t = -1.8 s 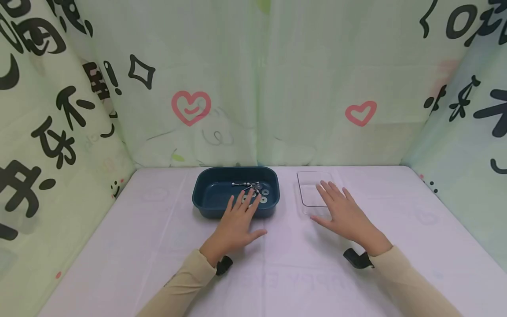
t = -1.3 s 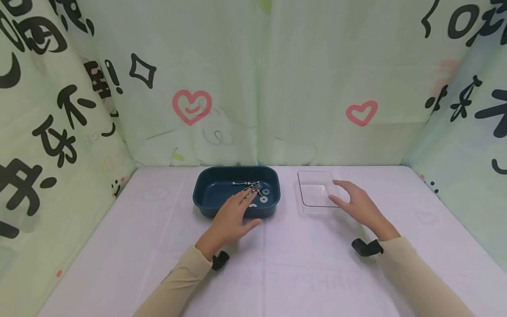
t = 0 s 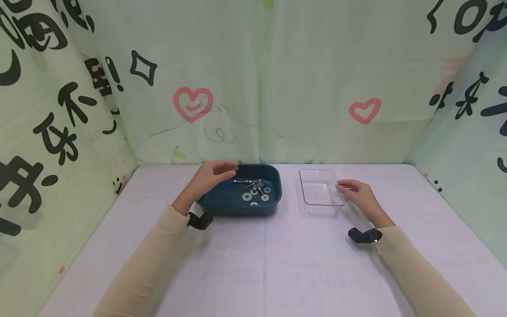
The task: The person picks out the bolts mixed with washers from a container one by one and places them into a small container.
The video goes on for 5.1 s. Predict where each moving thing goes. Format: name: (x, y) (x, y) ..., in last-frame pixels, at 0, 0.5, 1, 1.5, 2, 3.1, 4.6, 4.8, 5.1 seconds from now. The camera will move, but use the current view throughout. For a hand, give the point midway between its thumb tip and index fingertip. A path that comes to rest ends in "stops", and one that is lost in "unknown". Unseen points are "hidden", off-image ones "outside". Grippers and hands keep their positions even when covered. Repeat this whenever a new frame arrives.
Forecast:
left hand: (244, 169) (246, 160) (247, 159) (247, 165) (243, 167) (244, 178) (244, 184) stops

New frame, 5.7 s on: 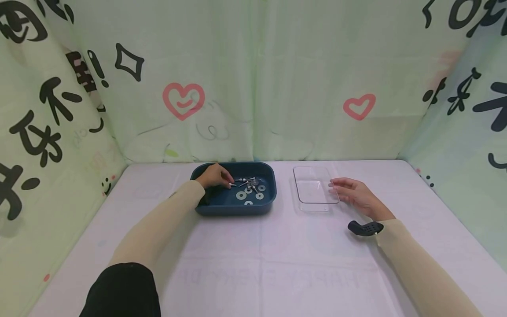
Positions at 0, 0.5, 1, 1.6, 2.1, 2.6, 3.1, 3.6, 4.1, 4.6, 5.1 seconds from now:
small silver bolt: (234, 184) (235, 183) (236, 181) (234, 176) (230, 168) (230, 161) (235, 158) (243, 155) (257, 158) (271, 162) (287, 167)
left hand: (239, 184) (240, 182) (242, 180) (240, 175) (236, 168) (235, 160) (241, 156) (248, 154) (262, 157) (275, 161) (291, 166)

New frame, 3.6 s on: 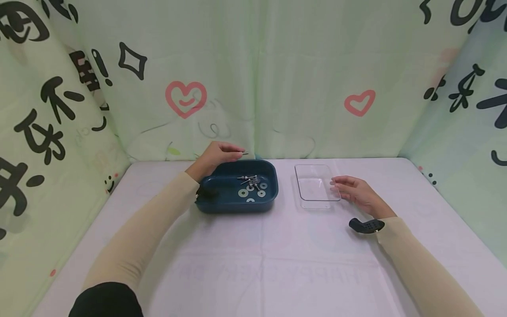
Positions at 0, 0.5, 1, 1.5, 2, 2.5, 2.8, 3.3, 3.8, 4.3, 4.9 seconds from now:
small silver bolt: (246, 153) (259, 156) (273, 160) (290, 165) (303, 171) (313, 176) (312, 183) (304, 201) stops
left hand: (250, 152) (264, 155) (277, 159) (293, 164) (307, 169) (316, 174) (318, 177) (319, 178) (318, 176) (315, 171) (296, 161)

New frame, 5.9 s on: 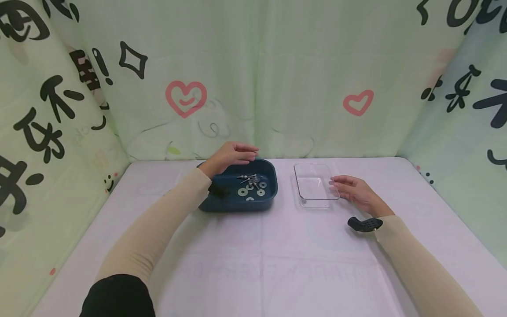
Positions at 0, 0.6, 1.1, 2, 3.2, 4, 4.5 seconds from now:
left hand: (263, 152) (255, 152) (253, 159) (250, 167) (250, 175) (249, 179) (247, 182)

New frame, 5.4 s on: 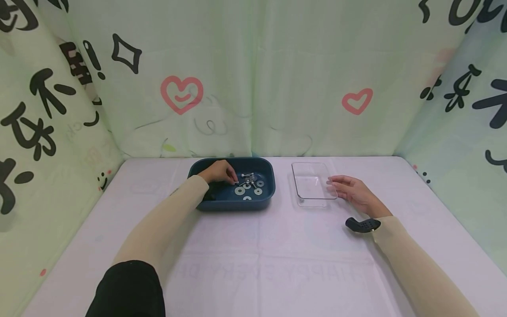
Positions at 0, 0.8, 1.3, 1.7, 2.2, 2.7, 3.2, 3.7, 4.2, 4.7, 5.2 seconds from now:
silver hex bolt: (237, 181) (237, 180) (238, 177) (237, 174) (236, 166) (236, 158) (240, 153) (249, 151) (263, 152) (280, 155) (294, 158)
left hand: (243, 183) (242, 180) (243, 177) (242, 174) (241, 167) (242, 159) (245, 154) (252, 152) (265, 153) (282, 156) (295, 159)

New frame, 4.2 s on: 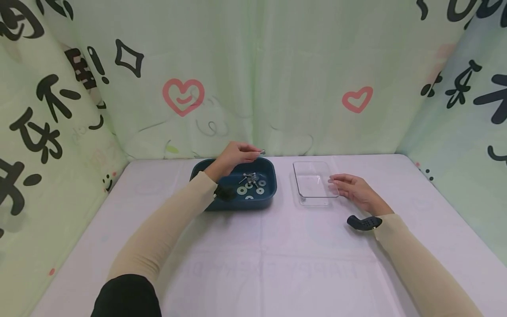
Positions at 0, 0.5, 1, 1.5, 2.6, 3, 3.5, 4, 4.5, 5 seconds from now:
silver hex bolt: (262, 151) (279, 154) (293, 157) (302, 161) (306, 170) (311, 197) stops
left hand: (266, 153) (283, 155) (296, 158) (305, 162) (311, 166) (311, 166) (311, 164) (307, 160) (297, 156) (287, 153)

